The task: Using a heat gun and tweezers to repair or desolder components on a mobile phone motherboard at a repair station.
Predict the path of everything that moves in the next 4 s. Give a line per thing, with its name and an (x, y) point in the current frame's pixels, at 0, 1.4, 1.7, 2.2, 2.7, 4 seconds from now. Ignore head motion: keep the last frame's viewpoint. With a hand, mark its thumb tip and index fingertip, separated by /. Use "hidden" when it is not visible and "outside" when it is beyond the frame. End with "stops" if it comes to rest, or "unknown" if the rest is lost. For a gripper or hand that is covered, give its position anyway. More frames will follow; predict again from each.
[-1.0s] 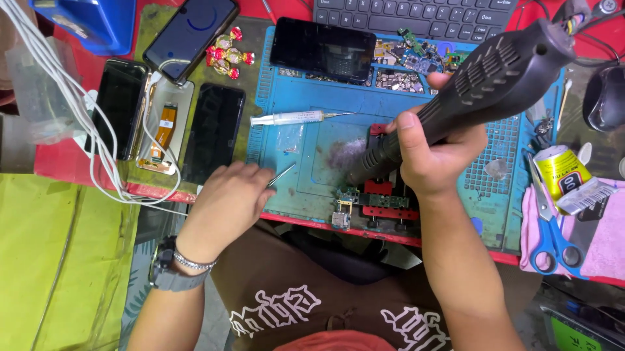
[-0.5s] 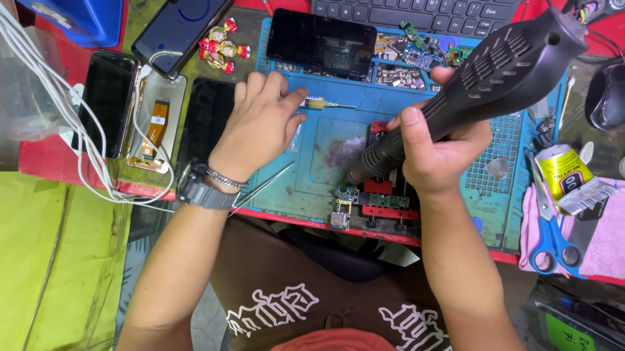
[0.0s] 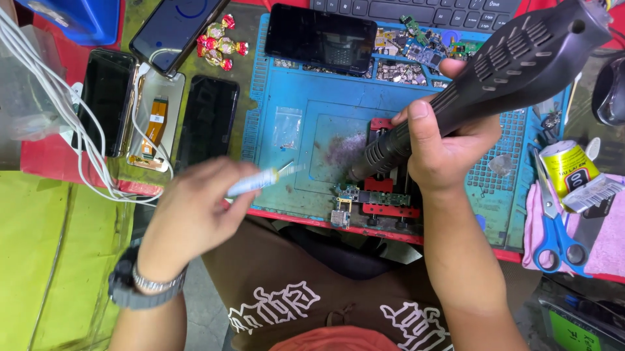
black heat gun: (483, 83) (466, 94) (466, 94) (466, 95) (461, 105) (455, 116)
white flux syringe with needle: (256, 181) (284, 204) stops
left hand: (254, 191)/(255, 175) (272, 220)/(292, 197) (272, 220)/(292, 196) (272, 221)/(292, 198) (273, 222)/(292, 197) (271, 226)/(292, 197)
right hand: (418, 103)/(441, 71) (395, 118)/(415, 90) (395, 117)/(415, 90) (395, 117)/(414, 91) (386, 131)/(386, 132) (377, 140)/(387, 132)

